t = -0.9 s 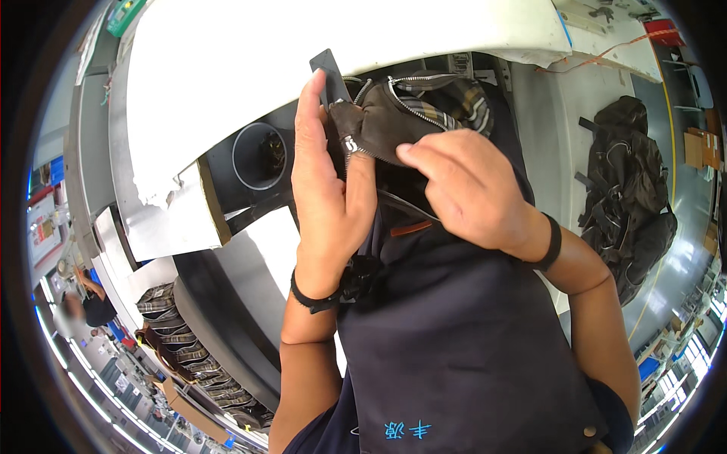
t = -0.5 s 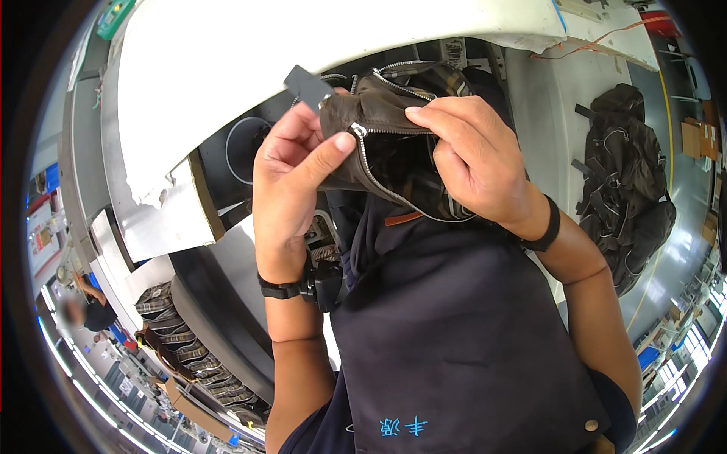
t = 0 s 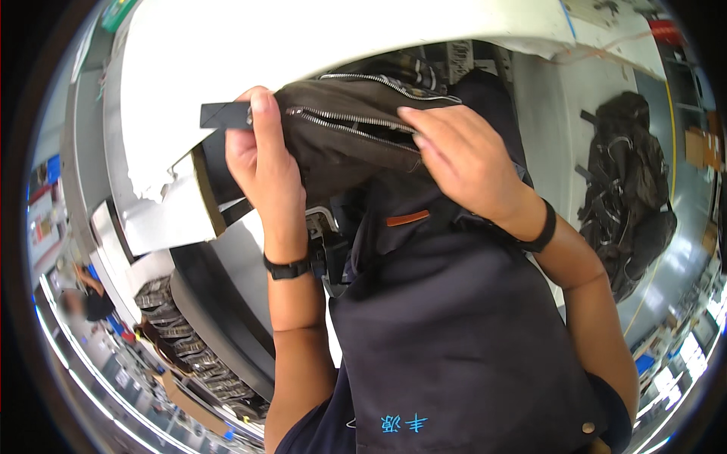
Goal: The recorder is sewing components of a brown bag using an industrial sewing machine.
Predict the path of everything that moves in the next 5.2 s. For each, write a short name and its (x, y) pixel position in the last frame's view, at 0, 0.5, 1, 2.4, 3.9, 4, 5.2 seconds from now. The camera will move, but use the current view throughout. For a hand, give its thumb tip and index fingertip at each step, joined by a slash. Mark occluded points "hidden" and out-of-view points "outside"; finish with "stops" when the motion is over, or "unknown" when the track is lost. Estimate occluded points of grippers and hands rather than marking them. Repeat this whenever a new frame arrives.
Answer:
brown zippered bag with plaid lining: (358, 131) (359, 127) (325, 144) (384, 159) (371, 151) (372, 146) (364, 138)
left hand: (258, 94)/(271, 92) (273, 88)/(281, 98) (199, 35)/(220, 57) (202, 141)/(213, 121) (269, 160)/(319, 144) (330, 165)/(343, 138) (332, 124)/(311, 114)
right hand: (420, 144)/(411, 116) (471, 158)/(470, 168) (472, 230)/(467, 237) (481, 233)/(487, 232) (395, 220)/(372, 179) (400, 196)/(383, 165) (410, 149)/(399, 142)

